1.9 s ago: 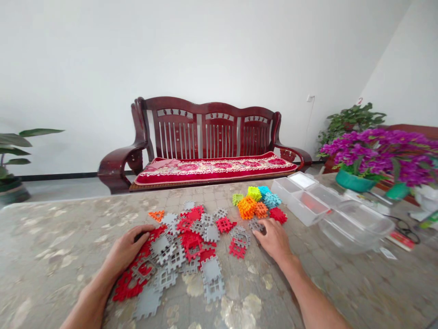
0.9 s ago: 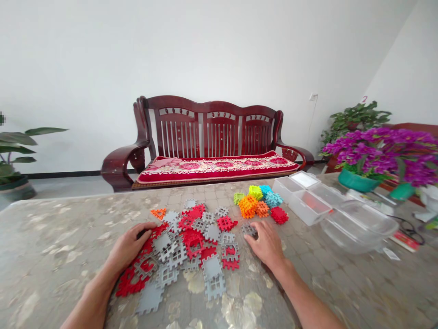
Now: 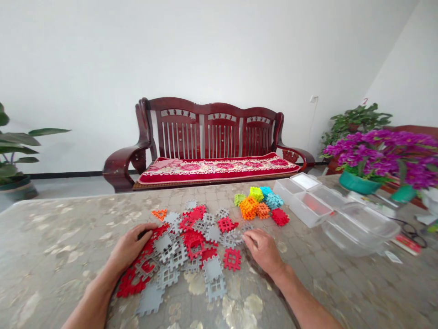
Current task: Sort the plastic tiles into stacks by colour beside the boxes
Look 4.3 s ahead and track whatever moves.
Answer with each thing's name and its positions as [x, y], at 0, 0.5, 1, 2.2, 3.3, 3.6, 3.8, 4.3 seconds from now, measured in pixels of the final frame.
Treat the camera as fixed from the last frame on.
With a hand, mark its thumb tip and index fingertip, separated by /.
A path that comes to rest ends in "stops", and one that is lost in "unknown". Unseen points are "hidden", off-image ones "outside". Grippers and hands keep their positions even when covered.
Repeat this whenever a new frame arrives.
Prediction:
grey lattice tile: [240, 237] [260, 226] [250, 230] stops
stack of light green tiles: [240, 199] [240, 199] [240, 199] hidden [232, 193] stops
right hand: [245, 235]/[242, 241] [256, 226]/[257, 222] [250, 233]/[251, 224] unknown

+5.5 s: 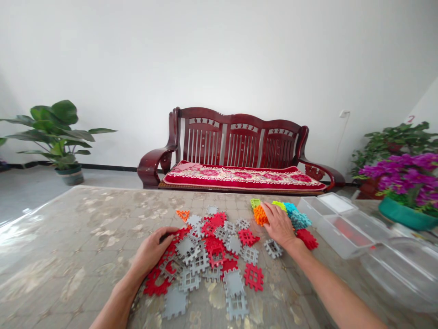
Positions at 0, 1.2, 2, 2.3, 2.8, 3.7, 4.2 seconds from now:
grey lattice tile: [273, 248] [273, 248] [269, 236] stops
right hand: [268, 222]/[261, 203] [289, 243]/[280, 236] [272, 242]/[267, 231] [275, 240]/[271, 228] [291, 220]/[286, 208] [287, 226]/[282, 227] [284, 222]/[280, 223]

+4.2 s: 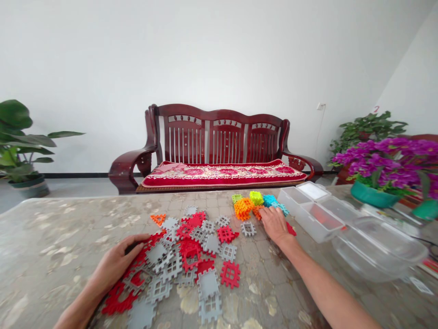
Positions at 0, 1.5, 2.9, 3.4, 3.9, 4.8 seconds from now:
stack of red tiles: [291, 229] [282, 227] [287, 230] [285, 227] [283, 223] [280, 220]
right hand: [264, 215]/[260, 216] [280, 230]/[287, 218] [288, 234]/[293, 229] [285, 232]/[289, 225] [283, 228]/[288, 222] [280, 224]/[285, 218]

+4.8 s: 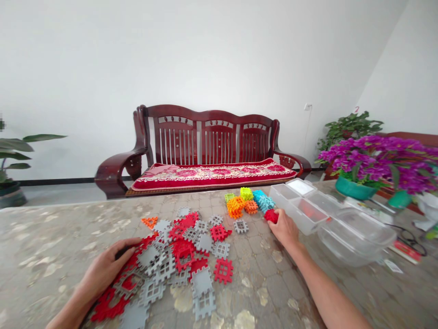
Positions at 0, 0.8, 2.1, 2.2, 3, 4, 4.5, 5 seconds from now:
grey lattice tile: [216, 220] [216, 220] [216, 220] [216, 220] [216, 220] [214, 220] [246, 222] [236, 225]
left hand: [137, 248]/[141, 242] [137, 247]/[141, 242] [138, 247]/[143, 240] [139, 247]/[144, 240] [142, 244]/[149, 238] [137, 244]/[145, 237] stops
right hand: [271, 220]/[276, 214] [269, 216]/[273, 210] [264, 220]/[267, 209] [253, 225]/[255, 214] [241, 232]/[237, 223] [215, 221]/[215, 212] [243, 228]/[244, 217] [237, 230]/[237, 216]

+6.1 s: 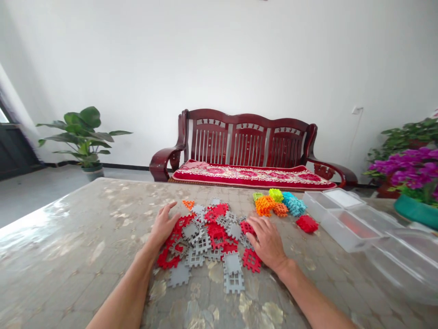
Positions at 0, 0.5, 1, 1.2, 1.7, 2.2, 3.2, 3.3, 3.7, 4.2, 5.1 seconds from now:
red lattice tile: [247, 228] [247, 229] [247, 232] [248, 230] [276, 220] [285, 230] [295, 219] [302, 218] [307, 219] [309, 216] [309, 216]
pile of red and grey tiles: [207, 242] [207, 240] [211, 245] [213, 246] [225, 250] stops
orange triangular tile: [189, 205] [192, 205] hidden hidden hidden [208, 212] stops
left hand: [177, 211]/[177, 203] [188, 204]/[192, 201] [199, 208]/[203, 207] [202, 209]/[205, 208] [207, 212]/[209, 210] [204, 209]/[207, 206] [194, 225]/[196, 220] stops
right hand: [249, 232]/[245, 221] [248, 235]/[244, 225] [247, 237]/[244, 226] [248, 233]/[245, 226] [277, 221]/[272, 214] [289, 238]/[287, 220] [294, 223]/[296, 214] [299, 221]/[302, 212] [310, 220]/[314, 215] [277, 229]/[273, 226] [248, 237]/[241, 232]

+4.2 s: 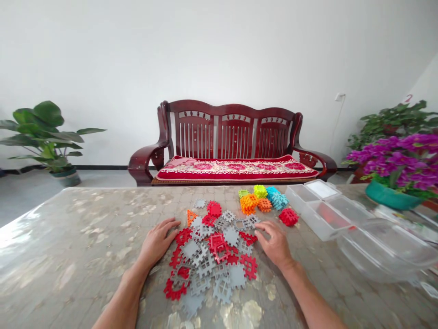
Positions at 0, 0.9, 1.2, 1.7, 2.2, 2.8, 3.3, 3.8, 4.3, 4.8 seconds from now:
red open-frame tile: hidden hidden [243, 237] [243, 236] [251, 224] [289, 214] stops
red square tile: [214, 208] [214, 208] [214, 208] [214, 208] [214, 208] [214, 208] [214, 208] [212, 206] [212, 206] [226, 219]
right hand: [259, 230]/[256, 227] [231, 241]/[225, 236] [246, 229]/[238, 224] [241, 243]/[244, 224] [251, 231]/[253, 214] [288, 215]/[295, 204] [259, 216]/[257, 207] [208, 211]/[214, 202] [214, 208]/[214, 204] [224, 224]/[220, 214]

